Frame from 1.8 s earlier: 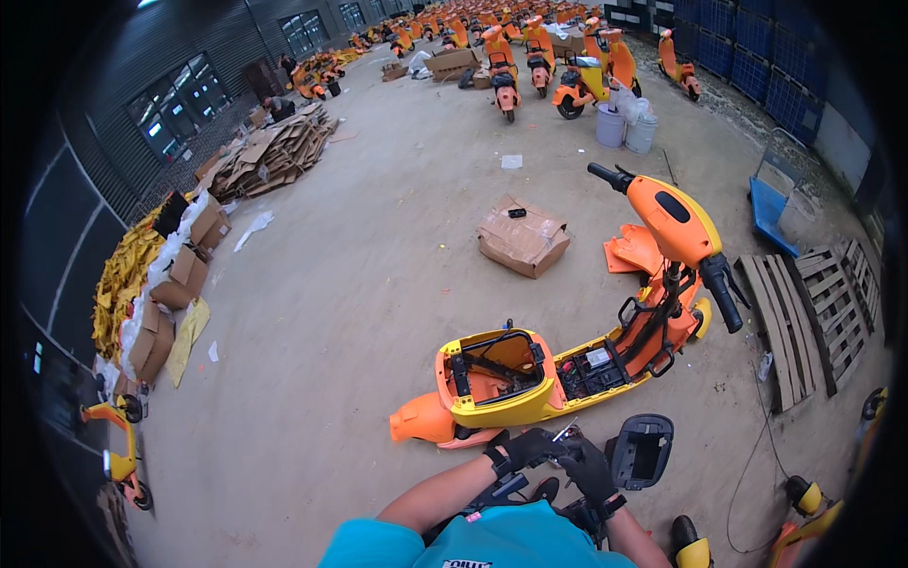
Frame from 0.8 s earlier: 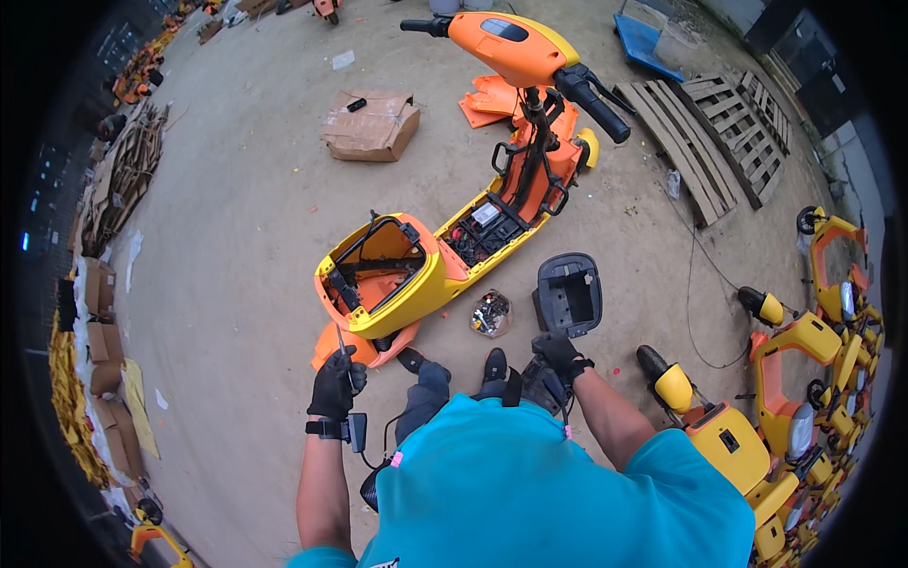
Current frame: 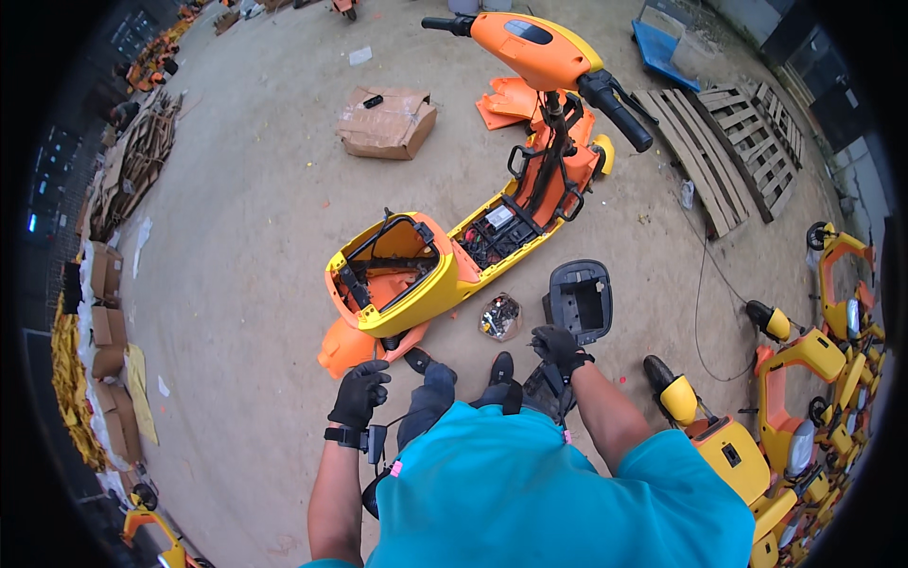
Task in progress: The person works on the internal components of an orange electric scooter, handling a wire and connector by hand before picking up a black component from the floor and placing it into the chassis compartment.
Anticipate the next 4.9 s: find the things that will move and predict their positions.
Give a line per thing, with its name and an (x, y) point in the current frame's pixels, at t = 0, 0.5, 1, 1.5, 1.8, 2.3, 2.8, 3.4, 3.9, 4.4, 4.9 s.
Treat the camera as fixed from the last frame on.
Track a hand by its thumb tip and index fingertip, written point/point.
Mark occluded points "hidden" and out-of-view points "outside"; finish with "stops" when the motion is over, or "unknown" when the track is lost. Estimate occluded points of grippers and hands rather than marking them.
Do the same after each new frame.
thin metal screwdriver: (375, 352) (417, 340) (387, 358) (363, 372) (351, 379) hidden hidden (316, 315) (272, 410) (331, 441) (390, 465)
left hand: (378, 378)/(384, 366) (426, 355)/(438, 351) (431, 349)/(453, 351) (342, 405)/(350, 399) (346, 391)/(355, 386) (320, 363)/(330, 362) (320, 420)/(325, 418) (321, 329)/(327, 328) (277, 419)/(280, 418) (397, 503)/(390, 498) (398, 479)/(392, 474)
right hand: (536, 345)/(534, 332) (534, 321)/(526, 323) (530, 324)/(524, 303) (560, 376)/(556, 371) (532, 341)/(532, 346) (414, 294)/(414, 303) (379, 298)/(379, 291) (376, 303)/(377, 300) (356, 272)/(364, 270) (351, 259)/(351, 255) (348, 263)/(348, 259)

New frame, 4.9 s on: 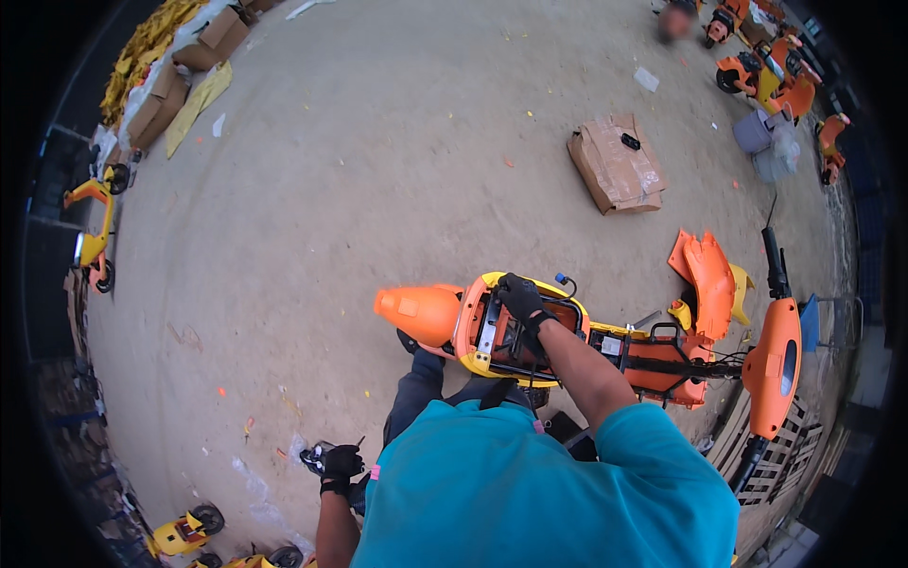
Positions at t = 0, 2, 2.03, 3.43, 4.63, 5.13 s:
left hand: (358, 458)/(356, 449) (361, 439)/(357, 429) (361, 438)/(356, 428) (359, 447)/(357, 442) (372, 478)/(367, 470) (380, 473)/(375, 462)
right hand: (503, 290)/(504, 283) (483, 285)/(486, 284) (482, 284)/(488, 283) (479, 278)/(490, 276) (482, 275)/(490, 271) (482, 279)/(494, 266)

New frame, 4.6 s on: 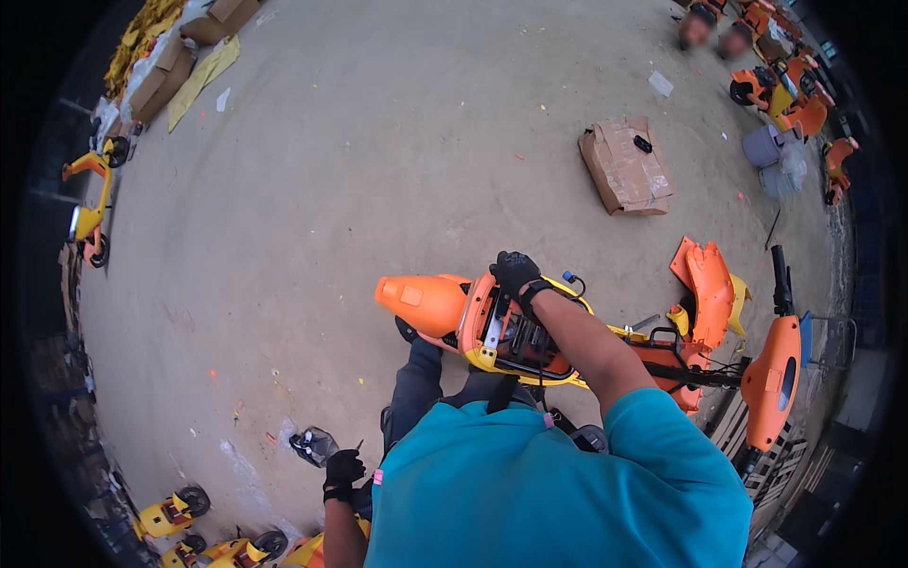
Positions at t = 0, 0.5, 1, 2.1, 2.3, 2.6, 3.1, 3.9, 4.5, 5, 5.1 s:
left hand: (366, 468)/(361, 459) (375, 462)/(369, 451) (376, 464)/(370, 450) (370, 448)/(362, 434) (372, 448)/(363, 432) (374, 453)/(365, 438) (371, 464)/(367, 458) (379, 469)/(374, 463) (384, 468)/(379, 462) (391, 462)/(387, 453) (391, 459)/(387, 452)
right hand: (494, 268)/(502, 264) (494, 272)/(507, 260) (499, 278)/(504, 267) (500, 281)/(502, 267) (496, 290)/(490, 271) (494, 278)/(498, 270) (492, 272)/(500, 266) (495, 277)/(495, 267) stops

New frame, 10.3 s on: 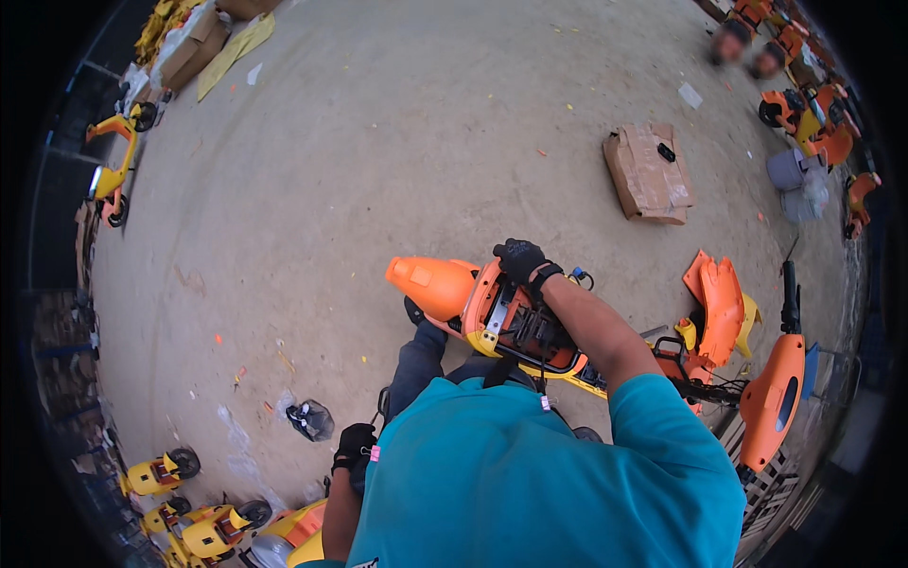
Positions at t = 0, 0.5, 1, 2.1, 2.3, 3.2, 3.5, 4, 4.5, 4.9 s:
left hand: (375, 442)/(373, 433) (375, 442)/(374, 433) (378, 441)/(376, 433) (390, 421)/(387, 422) (389, 424)/(387, 426) (381, 435)/(379, 434) (380, 437)/(379, 431) stops
right hand: (502, 264)/(503, 256) (501, 267)/(507, 258) (506, 267)/(503, 260) (515, 257)/(514, 252) (512, 251)/(523, 248) (504, 271)/(506, 261) stops

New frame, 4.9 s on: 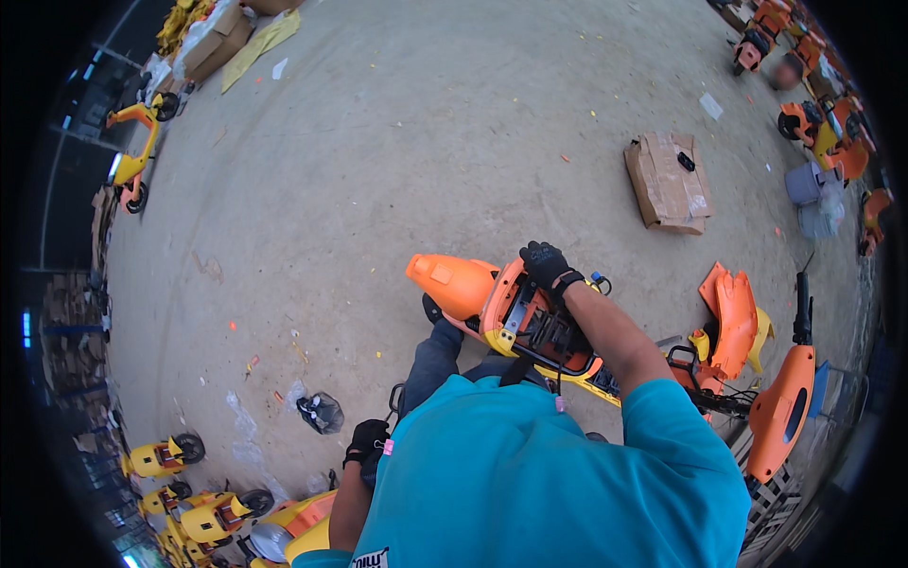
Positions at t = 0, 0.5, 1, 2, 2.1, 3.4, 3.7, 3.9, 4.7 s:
thin metal screwdriver: hidden (381, 412) (362, 342) hidden hidden hidden hidden hidden hidden
small dark metal wrench tool: hidden hidden (542, 290) (534, 282) (534, 282) (529, 302) (528, 308) (542, 314) hidden
left hand: (388, 437)/(386, 428) (376, 431)/(378, 425) (355, 354)/(359, 352) (500, 284)/(493, 277) (501, 284)/(494, 277) (513, 284)/(506, 281) stops
right hand: (527, 269)/(527, 261) (540, 261)/(541, 255) (548, 298)/(546, 295) (538, 295)/(539, 288) (539, 295)/(540, 288) (537, 311)/(530, 310) (534, 319)/(530, 316) (544, 322)/(542, 317) (548, 334)/(558, 328)

